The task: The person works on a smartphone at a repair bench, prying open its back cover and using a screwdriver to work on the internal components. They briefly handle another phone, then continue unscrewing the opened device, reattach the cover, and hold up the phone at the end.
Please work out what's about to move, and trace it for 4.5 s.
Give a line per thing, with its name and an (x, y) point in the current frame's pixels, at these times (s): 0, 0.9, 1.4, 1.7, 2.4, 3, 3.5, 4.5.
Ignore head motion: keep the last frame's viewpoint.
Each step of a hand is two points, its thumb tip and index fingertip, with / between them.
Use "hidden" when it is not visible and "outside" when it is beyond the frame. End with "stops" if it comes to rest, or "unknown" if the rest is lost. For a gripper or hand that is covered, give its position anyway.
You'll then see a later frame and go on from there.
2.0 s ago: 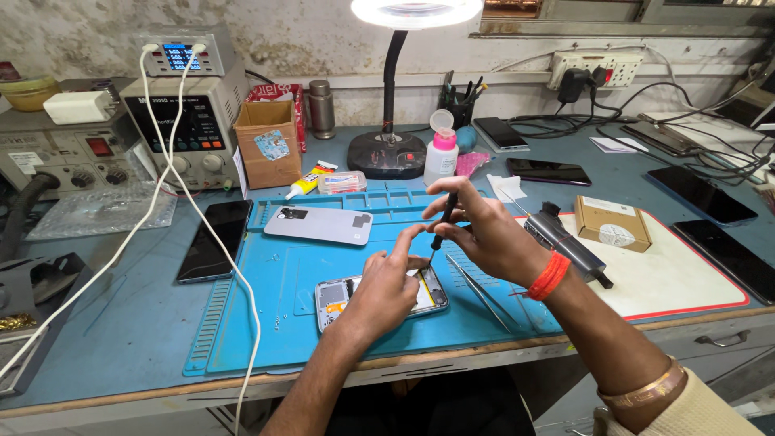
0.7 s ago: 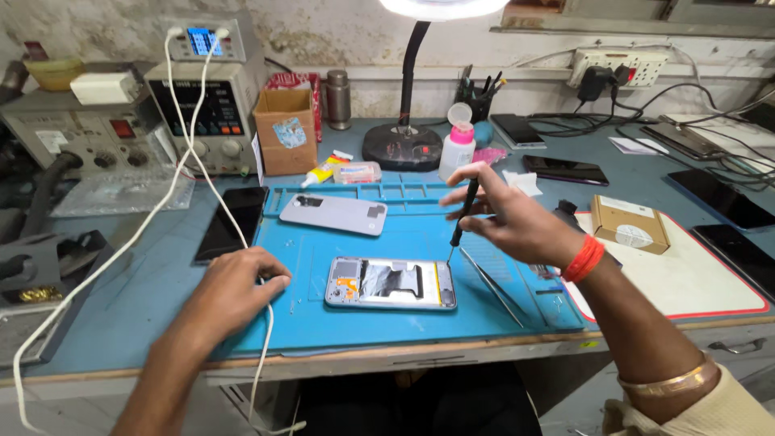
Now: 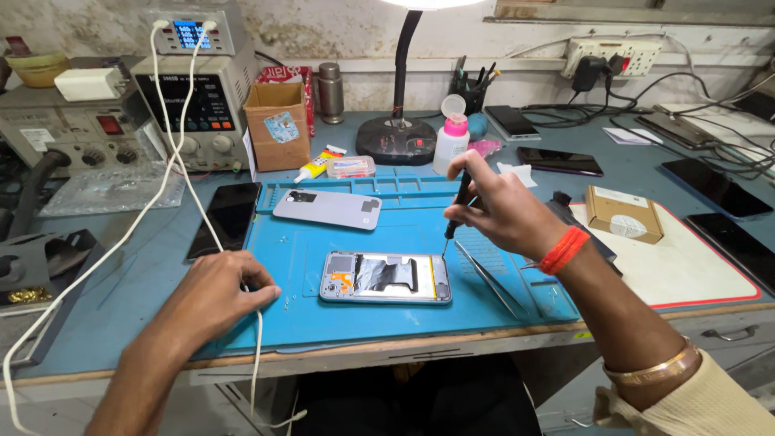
black precision screwdriver: (457, 208) (464, 203) (475, 194) (482, 196) (470, 214) (467, 215) (466, 215) (461, 220)
left hand: (275, 293)/(264, 284) (311, 282)/(299, 278) (425, 251)/(421, 224) (437, 255)/(433, 227) (439, 271)/(447, 227) (347, 256)/(356, 237) (302, 291)/(298, 279) (302, 292)/(291, 289)
right hand: (447, 212)/(458, 178) (451, 207)/(458, 168) (466, 199)/(483, 155) (476, 206)/(485, 159) (463, 223)/(460, 182) (457, 219)/(466, 188) (455, 221)/(462, 190) (451, 227)/(461, 193)

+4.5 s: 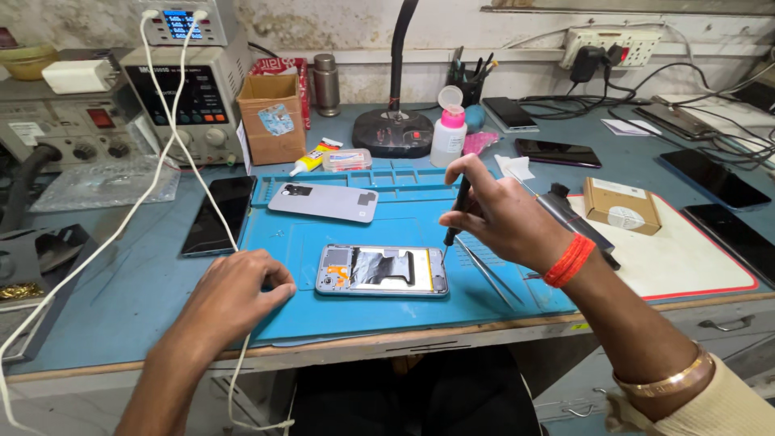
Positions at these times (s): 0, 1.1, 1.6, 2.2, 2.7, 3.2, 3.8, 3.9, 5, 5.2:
black precision screwdriver: (457, 214) (487, 230) (481, 239) stops
opened smartphone without back cover: (381, 270) (381, 270) (386, 267) (415, 282) (389, 273) (388, 276) (378, 273) (377, 274) (399, 258) (400, 257)
left hand: (292, 291)/(281, 287) (367, 279)/(367, 252) (449, 308)/(447, 252) (457, 347)/(478, 302) (400, 345)/(409, 287) (409, 360)/(420, 283) (409, 366)/(429, 274) (411, 361)/(428, 270) (383, 278)/(437, 250) (384, 274)/(436, 246)
right hand: (447, 222)/(457, 186) (490, 243)/(484, 229) (506, 228)/(502, 218) (521, 224)/(517, 212) (514, 229)/(512, 217) (538, 214)/(535, 200) (533, 237)/(533, 226) (523, 239)/(520, 224) (432, 266)/(433, 250) (437, 261)/(437, 247)

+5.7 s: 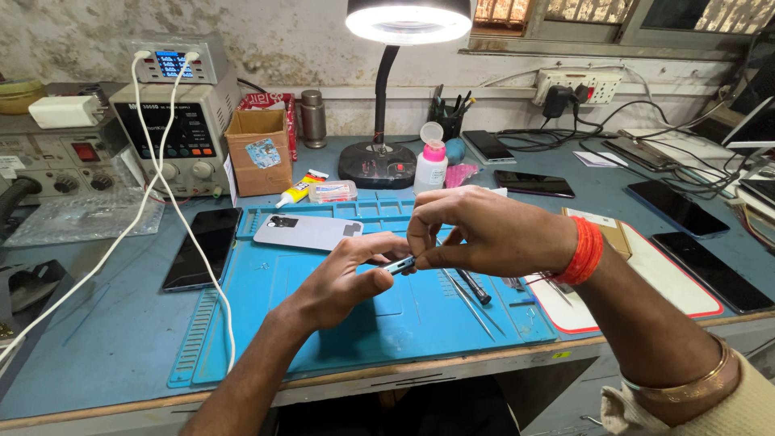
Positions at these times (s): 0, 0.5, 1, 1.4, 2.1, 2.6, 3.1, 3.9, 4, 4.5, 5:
opened smartphone without back cover: (390, 265) (390, 270) (388, 277) (390, 285) (384, 289) (388, 292) (411, 296) (425, 296) (425, 293) (410, 297) (420, 310)
small SIM card tray: (414, 258) (431, 234) (422, 245) (426, 257) (423, 265) (429, 268) (457, 271) (446, 284) (443, 278) (428, 270) (436, 284)
left hand: (388, 276)/(419, 258) (373, 289)/(412, 262) (369, 296)/(412, 266) (441, 337)/(404, 248) (459, 328)/(401, 248) (461, 327)/(405, 252) (467, 330)/(424, 259) (460, 326)/(435, 268) (448, 319)/(439, 268) (395, 267)/(429, 274) (400, 277)/(437, 286)
right hand: (419, 267)/(424, 259) (437, 237)/(433, 226) (434, 248)/(424, 231) (435, 263)/(429, 248) (429, 271)/(430, 259) (433, 276)/(434, 264) (459, 269)/(458, 262) (452, 289)/(446, 276) (451, 285)/(445, 271) (436, 272)/(428, 261) (440, 293)/(434, 281)

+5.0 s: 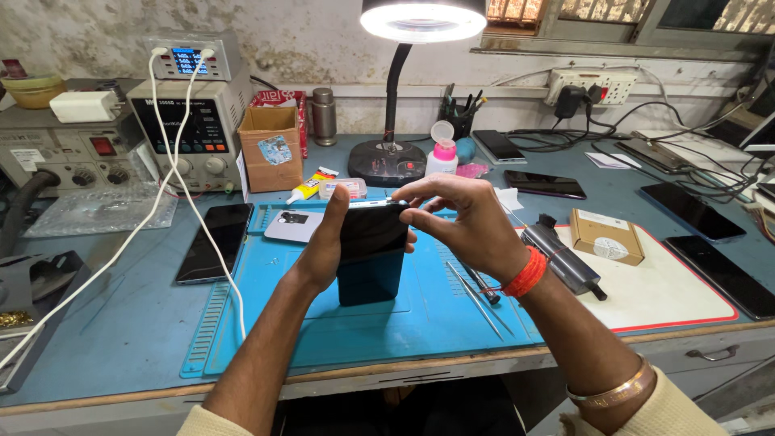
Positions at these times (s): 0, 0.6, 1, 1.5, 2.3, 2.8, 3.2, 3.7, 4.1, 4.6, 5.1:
opened smartphone without back cover: (372, 251) (396, 299) (374, 256) (376, 256) (375, 257) (392, 270) (403, 270) (410, 274) (412, 267) (411, 272) (399, 288)
left hand: (334, 188)/(407, 218) (361, 247)/(430, 264) (325, 184)/(414, 216) (329, 192)/(413, 221) (326, 191)/(413, 222) (349, 247)/(424, 256) (377, 274)/(431, 266) (392, 281)/(433, 270) (382, 277)/(430, 267) (429, 314)/(434, 246) (486, 364)/(419, 233)
right hand: (406, 220)/(396, 198) (429, 271)/(423, 253) (409, 217)/(402, 195) (412, 221)/(405, 199) (414, 224)/(399, 203) (435, 245)/(416, 243) (442, 252)/(432, 260) (443, 258)/(437, 264) (452, 242)/(435, 252) (455, 251)/(436, 242) (449, 262)/(421, 225)

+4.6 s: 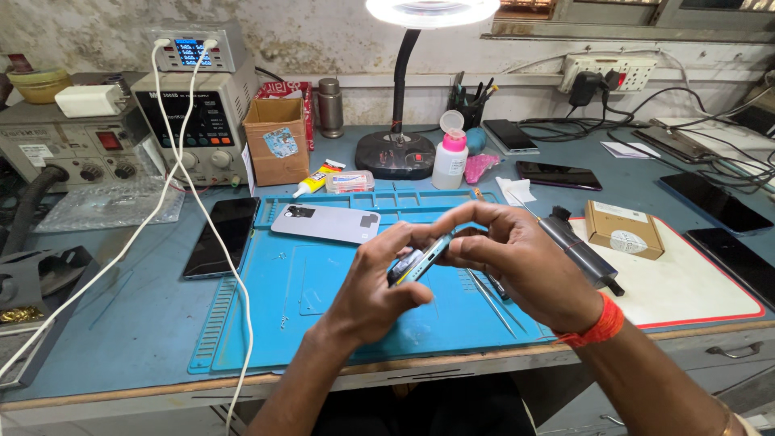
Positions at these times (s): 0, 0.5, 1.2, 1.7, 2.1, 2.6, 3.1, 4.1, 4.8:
black precision screwdriver: (498, 288) (498, 288) (498, 288) (498, 288) (498, 288) (498, 288) (498, 288) (498, 288) (470, 253)
opened smartphone without back cover: (414, 263) (404, 277) (402, 284) (399, 281) (399, 283) (397, 283) (398, 282) (393, 289) (402, 296)
left hand: (430, 299)/(436, 239) (482, 345)/(422, 227) (483, 352)/(418, 232) (474, 353)/(407, 230) (474, 356)/(408, 233) (473, 355)/(409, 233) (471, 351)/(409, 229) (363, 334)/(355, 243) (380, 335)/(371, 261)
right hand: (455, 244)/(438, 235) (449, 254)/(424, 220) (438, 259)/(417, 226) (429, 261)/(406, 226) (427, 261)/(407, 227) (429, 259)/(409, 227) (439, 251)/(411, 220) (461, 263)/(443, 253) (482, 269)/(495, 267)

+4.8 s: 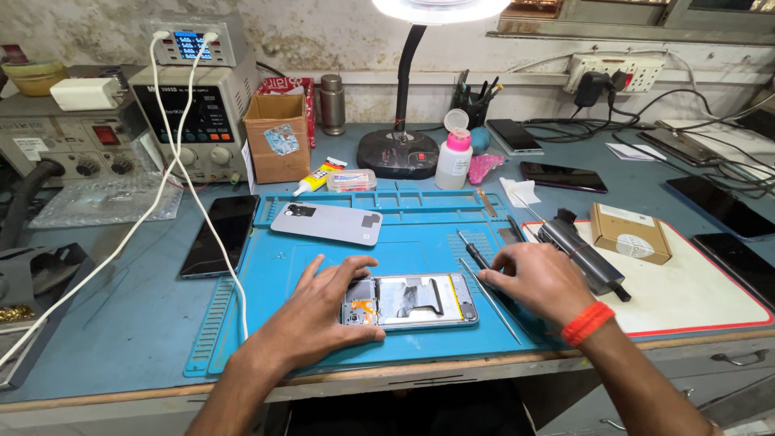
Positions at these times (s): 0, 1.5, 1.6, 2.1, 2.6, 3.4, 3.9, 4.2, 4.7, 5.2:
black precision screwdriver: (478, 258) (422, 255) (420, 256) (408, 259) (394, 276) (389, 282) (384, 282) (387, 282) (385, 282) (388, 276)
left hand: (384, 341)/(376, 264) (362, 307)/(350, 262) (360, 309)/(347, 257) (365, 312)/(356, 267) (365, 333)/(374, 289) (366, 334)/(373, 287) (351, 320)/(347, 275) (308, 310)/(313, 280) (312, 319)/(310, 307) (312, 318)/(307, 312)
right hand: (489, 274)/(502, 272) (435, 250)/(443, 215) (431, 252)/(438, 219) (416, 256)/(411, 217) (394, 277)/(383, 239) (387, 281)/(368, 243) (375, 283)/(359, 234) (376, 287)/(372, 249) (374, 288)/(365, 255) (376, 284)/(378, 241)

